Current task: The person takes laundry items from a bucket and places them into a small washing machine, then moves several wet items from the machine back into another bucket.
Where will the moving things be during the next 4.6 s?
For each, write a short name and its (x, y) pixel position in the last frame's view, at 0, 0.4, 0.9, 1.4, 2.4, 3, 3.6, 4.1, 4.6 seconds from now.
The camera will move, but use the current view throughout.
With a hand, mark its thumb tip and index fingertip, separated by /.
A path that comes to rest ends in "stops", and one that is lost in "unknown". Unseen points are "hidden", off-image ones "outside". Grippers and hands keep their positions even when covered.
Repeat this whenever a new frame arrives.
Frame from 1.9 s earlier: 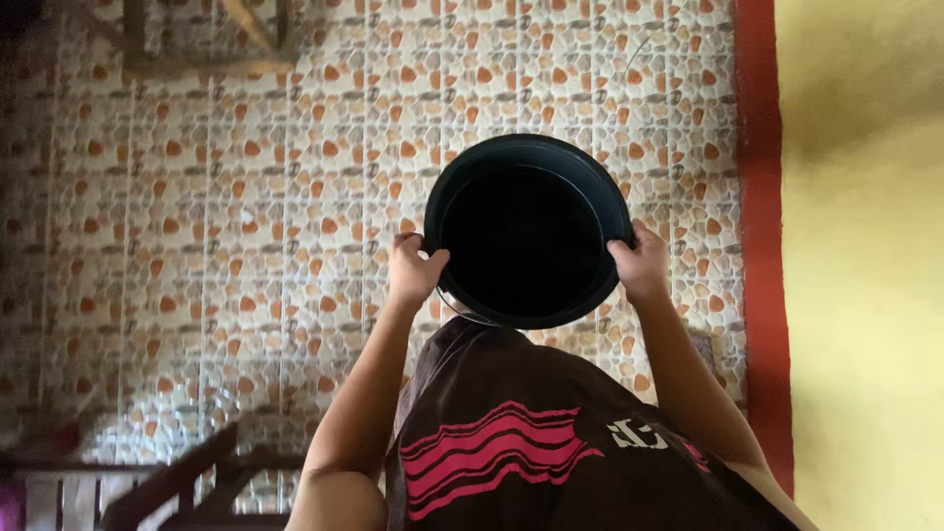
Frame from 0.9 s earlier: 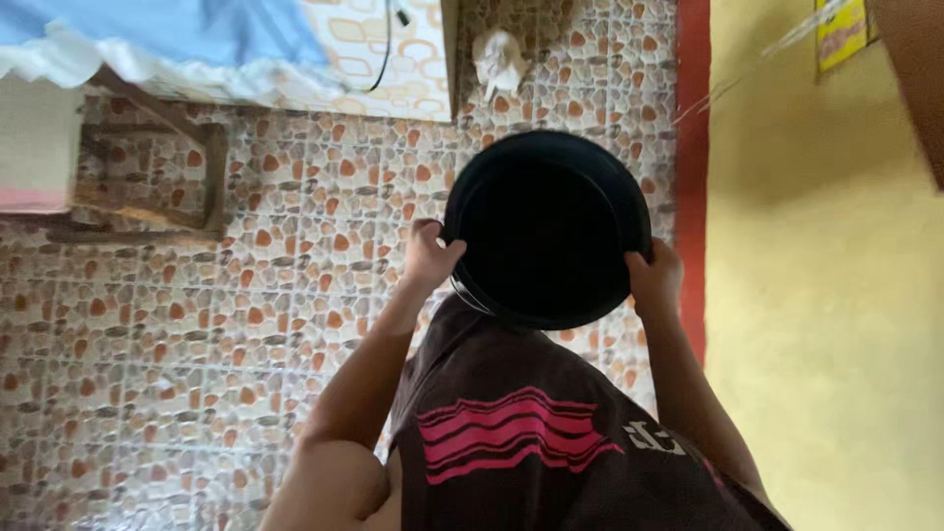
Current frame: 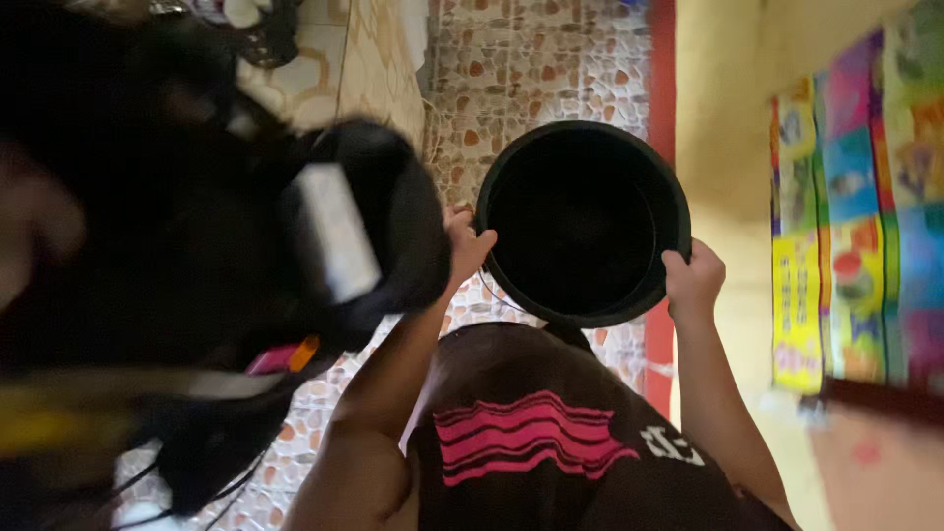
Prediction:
black plastic bucket: (583, 223) (602, 95) outside outside outside outside outside outside outside
left hand: (490, 234)/(473, 223) (516, 146)/(499, 145) outside outside outside outside outside outside outside
right hand: (668, 255)/(669, 255) (691, 100)/(692, 95) outside outside outside outside outside outside outside

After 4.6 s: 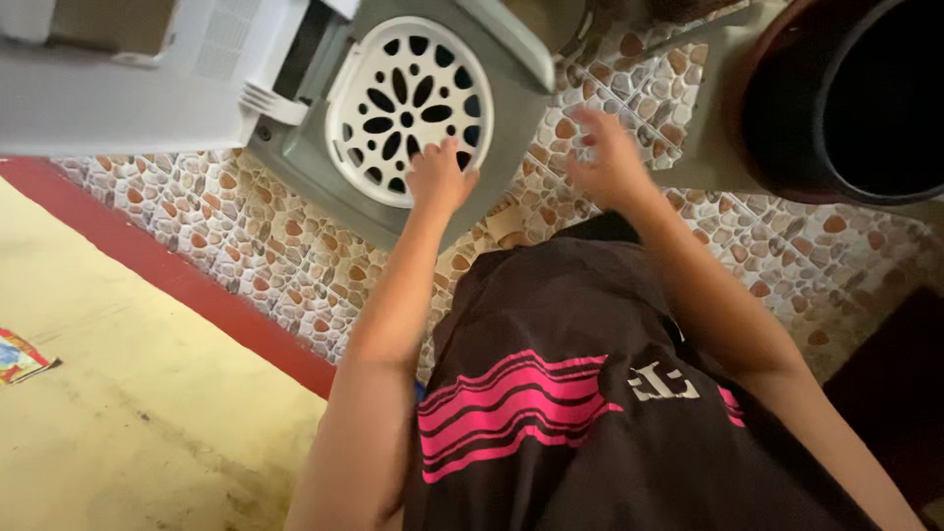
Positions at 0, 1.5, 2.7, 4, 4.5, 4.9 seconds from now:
white perforated inner lid: (407, 114) (303, 66) (290, 43) stops
dark gray-green garment: hidden (378, 108) (429, 121) (932, 94) outside (886, 107)
left hand: (474, 174)/(452, 144) (267, 74)/(232, 75) (429, 171)/(429, 174) (889, 20)/outside (895, 66)/(868, 13) (692, 124)/(675, 97)
right hand: (562, 161)/(579, 110) (496, 139)/(489, 109) (513, 161)/(508, 133) outside outside (832, 168)/(854, 127)

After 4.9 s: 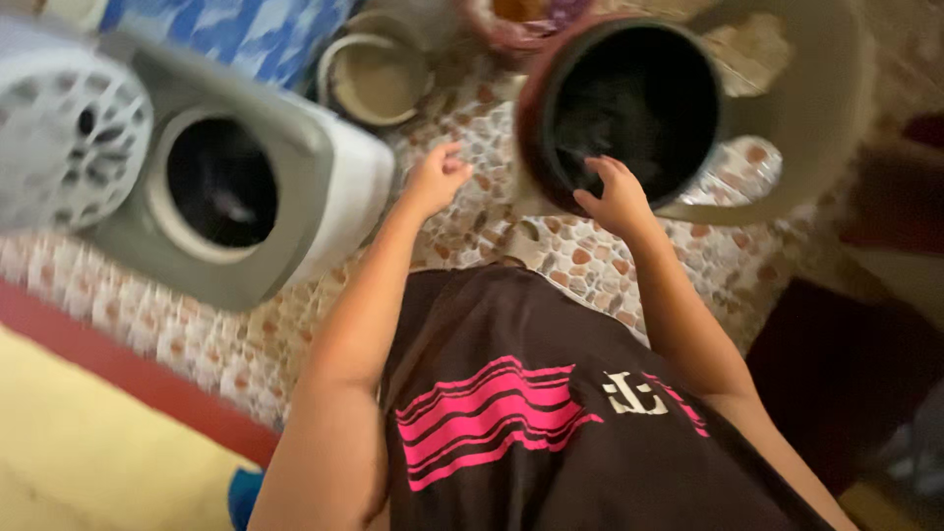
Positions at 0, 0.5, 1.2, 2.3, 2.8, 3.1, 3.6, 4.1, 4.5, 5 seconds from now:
blue and gray garment: (229, 192) (229, 192) (276, 186) (296, 122) (743, 97) (820, 101) (620, 119) (621, 120) (630, 132) (630, 132)
left hand: (469, 171)/(458, 149) (256, 185)/(249, 176) (315, 155)/(322, 150) (11, 139)/outside (735, 40)/(680, 83) outside (569, 177)/(573, 128) (504, 186)/(507, 151) (291, 190)/(276, 173) (286, 178)/(277, 163)
right hand: (579, 197)/(590, 161) (350, 201)/(345, 170) (319, 196)/(320, 170) (505, 24)/outside outside outside (618, 196)/(633, 165) (576, 185)/(586, 162) (416, 181)/(407, 149) (278, 215)/(261, 191)

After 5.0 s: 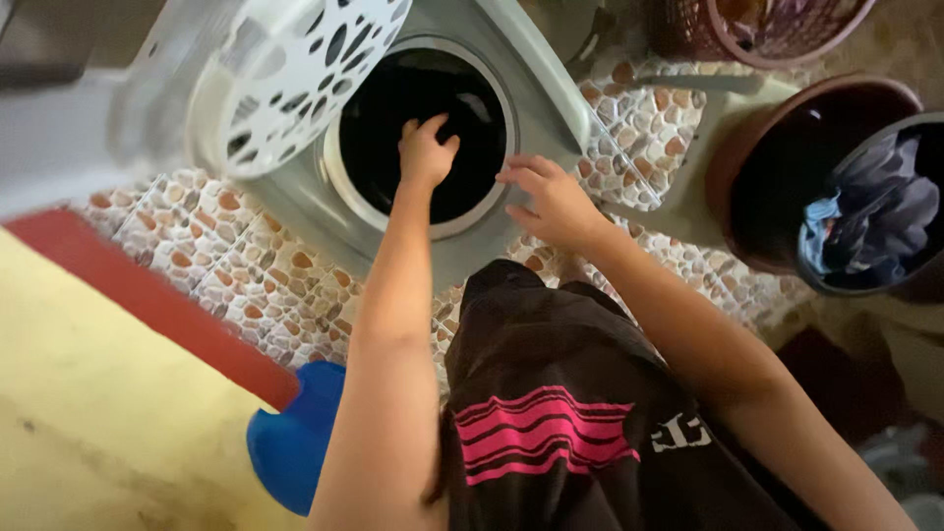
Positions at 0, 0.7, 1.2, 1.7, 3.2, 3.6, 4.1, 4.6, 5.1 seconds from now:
black garment: (428, 125) (428, 125) (397, 100) (491, 77) outside outside (891, 198) (816, 190) (821, 192)
left hand: (456, 137)/(444, 112) (429, 168)/(428, 131) (343, 342)/(302, 262) (486, 183)/(416, 120) outside outside (797, 235)/(867, 195) (746, 222)/(805, 176) (749, 211)/(803, 178)
right hand: (512, 212)/(500, 178) (539, 188)/(537, 151) (459, 169)/(462, 156) (582, 96)/(547, 56) outside outside (823, 258)/(891, 202) (766, 235)/(826, 173) (768, 232)/(829, 176)

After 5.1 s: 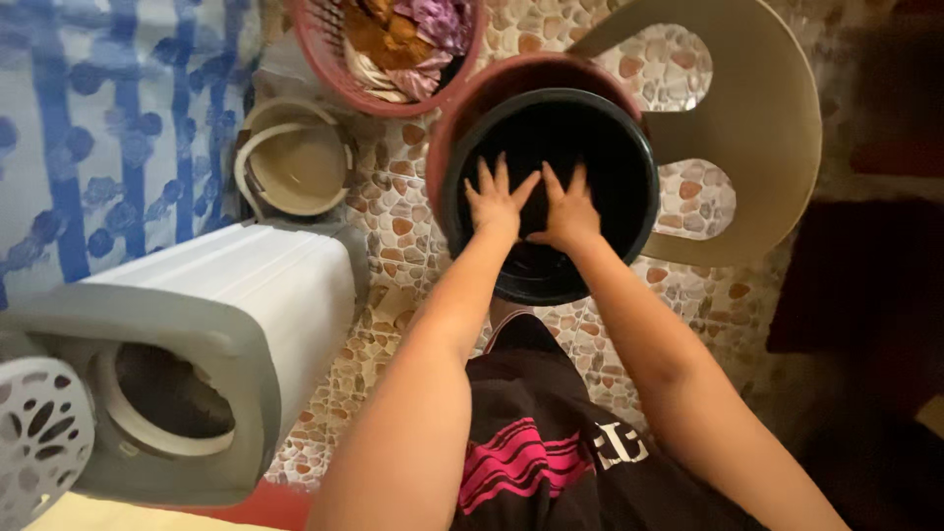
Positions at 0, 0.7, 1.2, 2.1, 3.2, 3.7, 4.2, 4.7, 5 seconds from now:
black garment: (549, 180) (561, 199) (561, 199) (561, 199) hidden hidden hidden hidden hidden
white cloth with blue flowers: (180, 391) (180, 391) (252, 326) outside (533, 277) (599, 163) (542, 177) (543, 169) (548, 190)
left hand: (517, 225)/(538, 169) (270, 329)/(250, 311) (270, 336)/(265, 331) outside (379, 256)/(449, 230) (538, 183)/(531, 189) (521, 251)/(529, 177) (530, 221)/(529, 160) (543, 264)/(542, 202)
right hand: (532, 243)/(545, 161) (340, 306)/(313, 267) (259, 373)/(221, 354) (133, 432)/(115, 380) (833, 254)/(852, 212) (699, 196)/(713, 163) (540, 252)/(543, 175) (533, 232)/(545, 162) (555, 264)/(556, 186)

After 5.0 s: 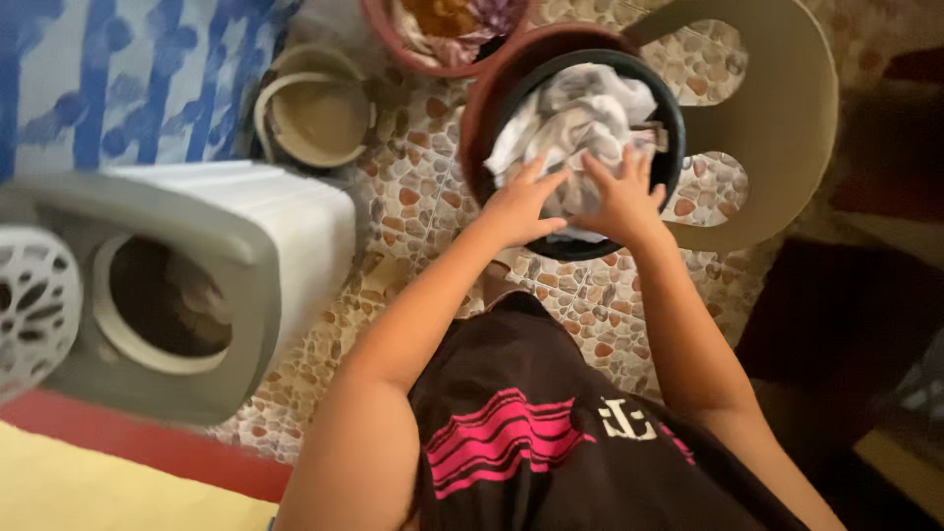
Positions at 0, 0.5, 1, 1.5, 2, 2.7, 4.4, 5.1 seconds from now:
white garment with red print: hidden (210, 286) (210, 286) (256, 294) (229, 274) (105, 328) (625, 352) (577, 131)
left hand: (562, 227)/(571, 168) (277, 241)/(265, 219) (220, 275)/(211, 267) (280, 286)/(272, 283) (242, 269)/(249, 261) (169, 337)/(116, 304) (557, 214)/(597, 152) (544, 202)/(562, 121)
right hand: (571, 231)/(583, 159) (377, 254)/(357, 198) (244, 297)/(211, 268) (258, 293)/(230, 266) (258, 293)/(224, 263) (100, 342)/(104, 310) (936, 212)/(891, 207) (566, 207)/(573, 123)

